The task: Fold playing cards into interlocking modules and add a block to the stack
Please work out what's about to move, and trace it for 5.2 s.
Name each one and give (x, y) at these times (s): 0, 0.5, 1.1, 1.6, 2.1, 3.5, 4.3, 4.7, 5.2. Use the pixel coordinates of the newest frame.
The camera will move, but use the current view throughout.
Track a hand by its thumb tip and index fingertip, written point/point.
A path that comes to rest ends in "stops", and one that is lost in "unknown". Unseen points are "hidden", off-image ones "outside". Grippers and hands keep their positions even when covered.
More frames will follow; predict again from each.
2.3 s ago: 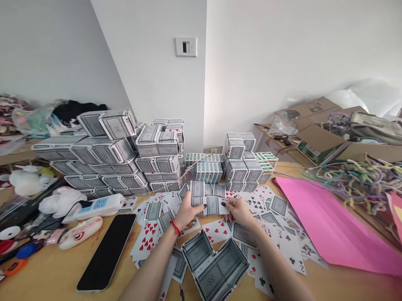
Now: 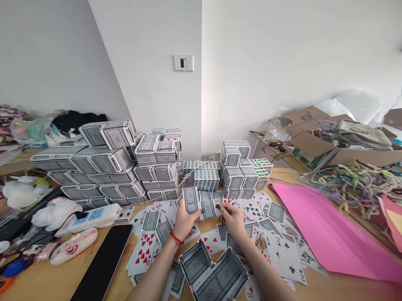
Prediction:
interlocked playing card module: (201, 202) (201, 202) (202, 203) (203, 205) (204, 206) (210, 218) (193, 203) (193, 204) (197, 201)
left hand: (201, 208)/(193, 196) (202, 208)/(193, 194) (203, 210)/(194, 195) (205, 210)/(198, 199) (208, 212)/(200, 201) (202, 211)/(212, 204) (184, 201)/(194, 189) (174, 197)/(194, 189) (194, 209)/(191, 194)
right hand: (220, 206)/(216, 207) (223, 204)/(222, 213) (215, 211)/(215, 215) (220, 204)/(219, 217) (219, 207)/(218, 215) (224, 201)/(217, 207) (230, 224)/(227, 208) (241, 241)/(232, 221) (238, 207)/(231, 204)

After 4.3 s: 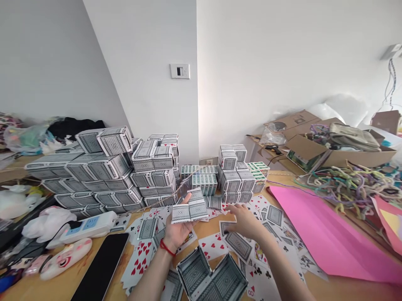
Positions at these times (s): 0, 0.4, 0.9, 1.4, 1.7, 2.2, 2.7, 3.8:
interlocked playing card module: (190, 208) (191, 210) (195, 206) (192, 207) (193, 207) (198, 210) (200, 214) (202, 212)
playing card with a colourful court face: hidden hidden (221, 205) (227, 201) (223, 206) (223, 215) (224, 212) (220, 215)
left hand: (182, 207)/(192, 194) (172, 203)/(192, 195) (192, 215)/(189, 199) (191, 215)/(190, 211) (192, 214)/(190, 211) (197, 215)/(195, 212) (201, 218)/(197, 214) (202, 216)/(199, 213)
right hand: (228, 229)/(225, 213) (240, 246)/(231, 226) (236, 211)/(229, 208) (237, 201)/(230, 197) (227, 206)/(223, 198) (230, 212)/(219, 209) (233, 217)/(221, 216) (219, 214)/(221, 222)

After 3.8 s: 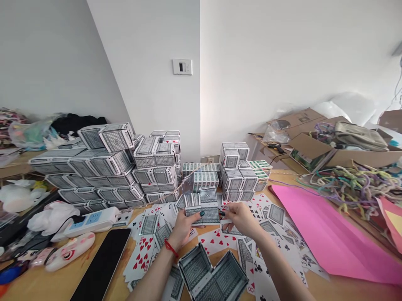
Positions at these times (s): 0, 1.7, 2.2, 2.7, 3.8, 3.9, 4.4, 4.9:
interlocked playing card module: (203, 209) (207, 214) stops
right hand: (220, 211)/(223, 220) (219, 206)/(219, 208) (219, 208)/(223, 213) (218, 209)/(221, 213) (222, 209)/(227, 216) (222, 209)/(226, 216) (221, 210)/(224, 216) (226, 207)/(227, 211)

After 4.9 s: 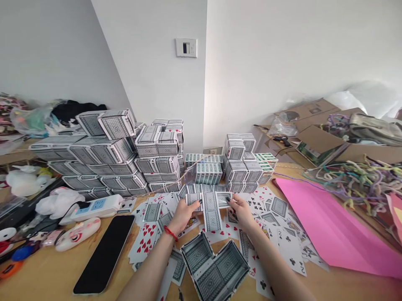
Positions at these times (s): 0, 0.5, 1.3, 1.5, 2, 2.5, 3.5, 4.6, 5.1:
left hand: (201, 202)/(201, 200) (200, 203)/(200, 198) (198, 201)/(198, 196) (198, 201)/(198, 196) (201, 203)/(200, 199) (202, 204)/(202, 202) (202, 202)/(204, 200) (204, 203)/(203, 202) (204, 203)/(197, 208)
right hand: (229, 199)/(230, 202) (231, 198)/(232, 202) (231, 198)/(232, 203) (231, 198)/(232, 202) (230, 199)/(231, 204) (226, 200)/(228, 206) (223, 201)/(226, 210) stops

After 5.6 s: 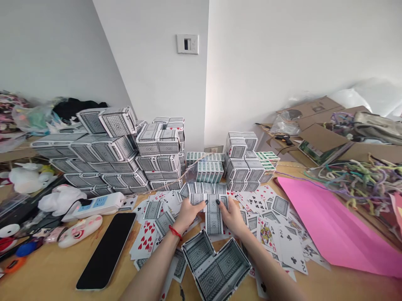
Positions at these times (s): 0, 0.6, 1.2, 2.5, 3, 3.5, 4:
interlocked playing card module: (210, 209) (212, 209) (216, 209) (216, 209) (216, 209) (217, 209) (201, 190)
left hand: (206, 203)/(201, 206) (205, 203)/(202, 192) (210, 213)/(210, 195) (207, 213)/(209, 195) (207, 213)/(209, 195) (207, 213)/(209, 195) (198, 195)/(209, 210)
right hand: (219, 201)/(218, 200) (222, 199)/(220, 199) (228, 197)/(225, 199) (225, 199)/(225, 203) (225, 199)/(227, 205) (230, 196)/(225, 204) (231, 196)/(224, 187)

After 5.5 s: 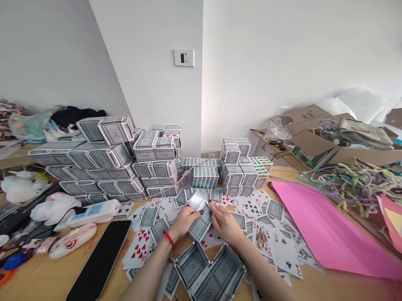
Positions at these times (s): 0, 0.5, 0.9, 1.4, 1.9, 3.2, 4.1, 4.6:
interlocked playing card module: (200, 215) (204, 216) (203, 217) (203, 216) (203, 218) (209, 199) (196, 203) (193, 199)
playing card with a grey patterned back: hidden hidden hidden hidden hidden hidden (226, 230) (220, 210)
left hand: (203, 213)/(194, 221) (206, 217)/(193, 224) (207, 216)/(194, 224) (206, 215)/(194, 223) (198, 202)/(196, 195) (204, 212)/(202, 194) (193, 199)/(191, 193) (191, 200)/(191, 191)
right hand: (212, 217)/(206, 204) (214, 207)/(210, 211) (213, 208)/(208, 213) (214, 210)/(206, 203) (213, 211)/(211, 208) (222, 201)/(217, 197) (231, 227)/(229, 221) (223, 215)/(221, 208)

